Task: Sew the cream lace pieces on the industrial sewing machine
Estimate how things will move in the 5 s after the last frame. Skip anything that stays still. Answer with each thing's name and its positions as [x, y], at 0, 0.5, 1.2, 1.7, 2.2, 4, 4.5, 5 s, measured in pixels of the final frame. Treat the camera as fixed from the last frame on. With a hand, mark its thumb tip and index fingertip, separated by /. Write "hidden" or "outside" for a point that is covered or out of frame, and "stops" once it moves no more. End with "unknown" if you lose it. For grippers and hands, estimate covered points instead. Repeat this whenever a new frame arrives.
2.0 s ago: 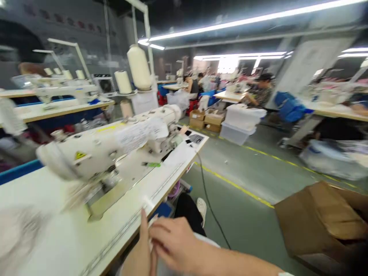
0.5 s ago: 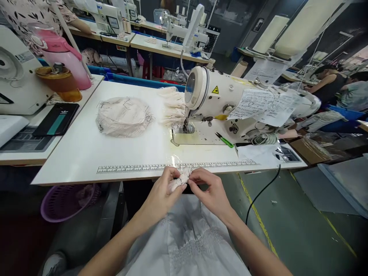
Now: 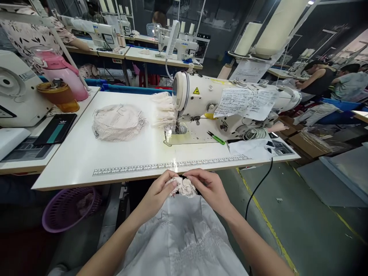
stack of cream lace pieces: [184, 186] [189, 191] [189, 184] [176, 173] [189, 173] hidden hidden [180, 184]
thin white elastic band: hidden hidden [193, 193] [188, 188] [208, 175] [252, 132] [253, 134] hidden
left hand: [178, 180]/[180, 182] [187, 183]/[190, 182] [187, 177]/[189, 177] [177, 165]/[174, 165] [185, 170]/[181, 162] unknown
right hand: [190, 176]/[184, 177] [196, 190]/[194, 189] [199, 193]/[200, 196] [201, 196]/[202, 199] [206, 178]/[205, 174] [256, 132]/[250, 129] [258, 135]/[252, 131] [253, 139]/[251, 135]

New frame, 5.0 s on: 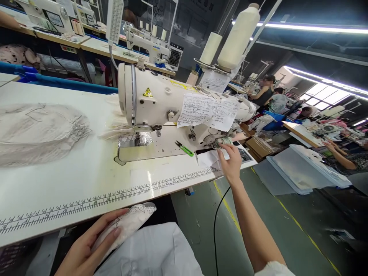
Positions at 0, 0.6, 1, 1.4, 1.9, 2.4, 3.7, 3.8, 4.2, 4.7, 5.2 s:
stack of cream lace pieces: [127, 225] [126, 219] [99, 233] [104, 232] [98, 225] [116, 210] [131, 176] [132, 175] [128, 193] [92, 219] [111, 193]
left hand: [120, 223]/[125, 208] [122, 210]/[127, 196] [86, 207]/[121, 196] [96, 211]/[122, 201] [93, 210]/[113, 196] [96, 218]/[101, 190] [121, 173]/[120, 170] [118, 168]/[119, 174] [120, 177]/[118, 192] [82, 184]/[75, 208] [81, 175]/[94, 162]
right hand: [218, 150]/[216, 146] [168, 177]/[161, 178] [155, 176]/[143, 176] [143, 183]/[132, 182] [136, 196]/[132, 203] [123, 203]/[127, 203] [138, 162]/[133, 164] [136, 157]/[135, 161] [129, 182]/[124, 170] [136, 200]/[130, 165] [121, 165]/[121, 165]

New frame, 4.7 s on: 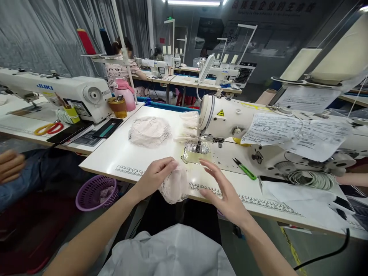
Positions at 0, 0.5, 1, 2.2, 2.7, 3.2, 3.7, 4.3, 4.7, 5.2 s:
stack of cream lace pieces: [174, 185] [180, 178] [168, 175] [155, 132] [151, 130] stops
single cream lace piece: hidden hidden hidden hidden [126, 101] [172, 149] [180, 159] [188, 167] [190, 167] [193, 165]
left hand: [178, 161]/[170, 173] [172, 158]/[175, 153] [164, 151]/[170, 150] [158, 121]/[159, 125] [117, 84]/[121, 86] [164, 129]/[170, 126] [170, 142]/[174, 140] [192, 150]/[193, 146] [193, 155]/[195, 155] [196, 159]/[201, 150]
right hand: [200, 186]/[199, 161] [191, 160]/[189, 162] [188, 159]/[186, 157] [194, 168]/[188, 169] [194, 168]/[189, 168] [191, 149]/[182, 154] [196, 162]/[192, 163] [207, 175]/[200, 173] [210, 157]/[201, 155] [208, 154]/[200, 150]

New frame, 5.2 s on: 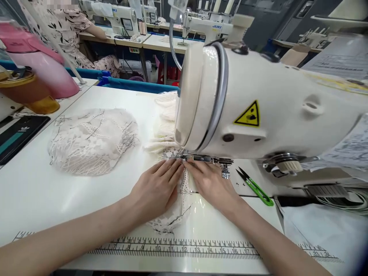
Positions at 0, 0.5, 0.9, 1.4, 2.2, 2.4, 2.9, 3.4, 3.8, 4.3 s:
single cream lace piece: [174, 199] [175, 198] [176, 199] [175, 197] [171, 185] [170, 184] [175, 182] [179, 180] stops
left hand: [178, 187]/[186, 167] [180, 184]/[186, 166] [180, 185]/[186, 165] [180, 183]/[186, 165] [165, 245]/[167, 234] [156, 234]/[163, 225] [163, 209]/[165, 205] [176, 190]/[180, 194] [175, 190]/[182, 189] [173, 192]/[185, 184]
right hand: [199, 172]/[185, 164] [201, 174]/[187, 165] [199, 173]/[187, 163] [198, 173]/[188, 163] [203, 193]/[193, 201] [197, 203]/[190, 203] [193, 199]/[192, 202] [189, 198]/[184, 182] [191, 190]/[183, 191] [192, 188]/[185, 185]

